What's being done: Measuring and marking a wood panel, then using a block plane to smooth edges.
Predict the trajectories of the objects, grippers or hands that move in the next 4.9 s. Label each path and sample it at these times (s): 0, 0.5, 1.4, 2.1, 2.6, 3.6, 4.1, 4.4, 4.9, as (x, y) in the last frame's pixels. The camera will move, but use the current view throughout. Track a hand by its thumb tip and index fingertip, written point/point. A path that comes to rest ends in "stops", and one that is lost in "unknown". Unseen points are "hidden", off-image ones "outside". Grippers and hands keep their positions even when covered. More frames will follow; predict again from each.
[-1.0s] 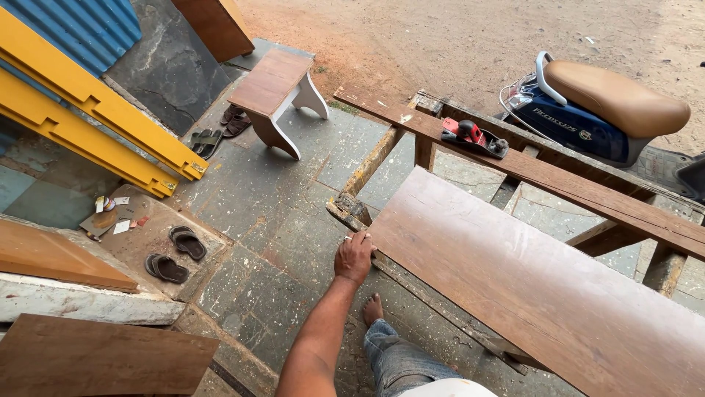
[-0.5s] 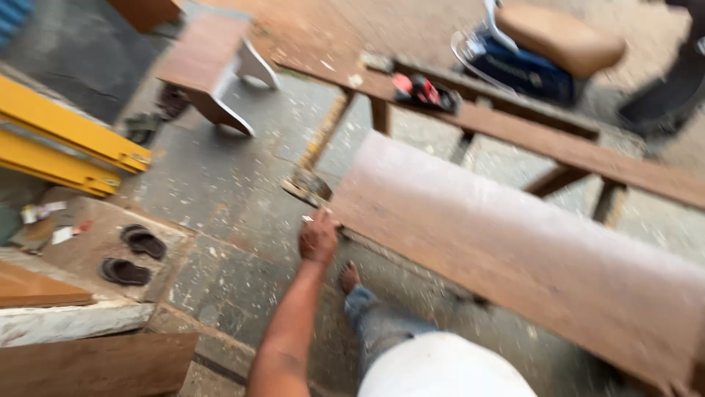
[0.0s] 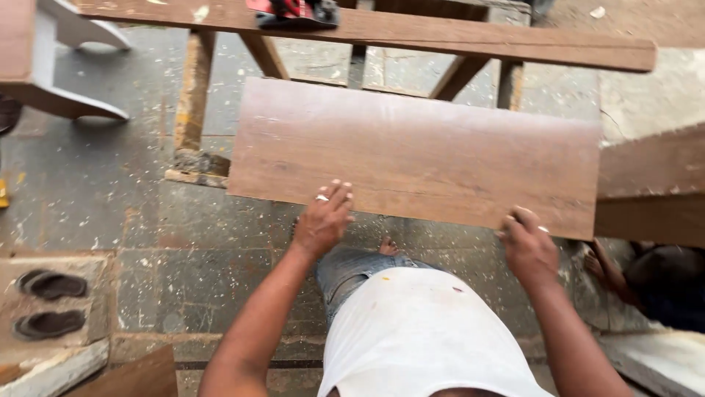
wide brown laminated wood panel: (416, 158) (417, 159) (413, 158) (413, 153) (402, 149) (414, 152) (400, 160) (409, 165) (401, 154)
left hand: (353, 216)/(348, 199) (397, 218)/(391, 207) (253, 198)/(245, 188) (255, 195)/(250, 187) (253, 192)/(245, 182) (245, 191)/(243, 188) (243, 192)/(237, 190) (239, 192)/(239, 191) (240, 191)/(241, 186)
right hand: (500, 233)/(508, 223) (444, 222)/(447, 213) (485, 229)/(488, 214) (584, 236)/(592, 230) (584, 226)/(593, 221) (596, 226)/(606, 226) unknown

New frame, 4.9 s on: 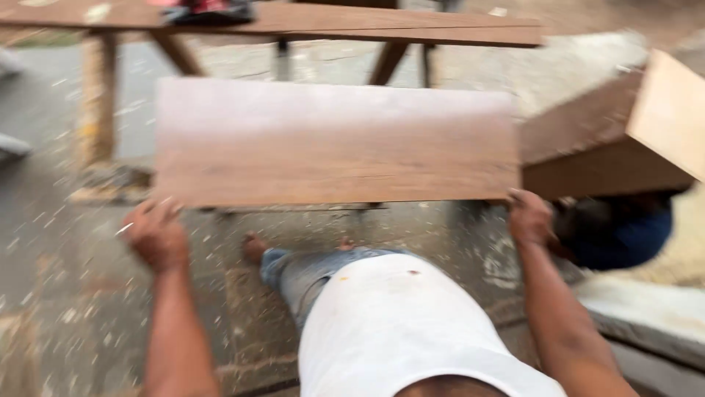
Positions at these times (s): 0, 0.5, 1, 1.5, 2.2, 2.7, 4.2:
wide brown laminated wood panel: (339, 146) (344, 152) (367, 154) (372, 148) (341, 153) (333, 148) (340, 149)
left hand: (171, 210)/(171, 204) (171, 221)/(171, 217) (176, 216)/(168, 210) (182, 179)/(152, 181) (176, 116)/(155, 119) (173, 123)/(148, 119) (166, 190)/(151, 180)
right hand: (515, 196)/(513, 191) (520, 204)/(519, 198) (520, 203)/(518, 201) (482, 190)/(513, 201) (476, 187)/(501, 188) (482, 186)/(517, 153) (508, 201)/(514, 181)

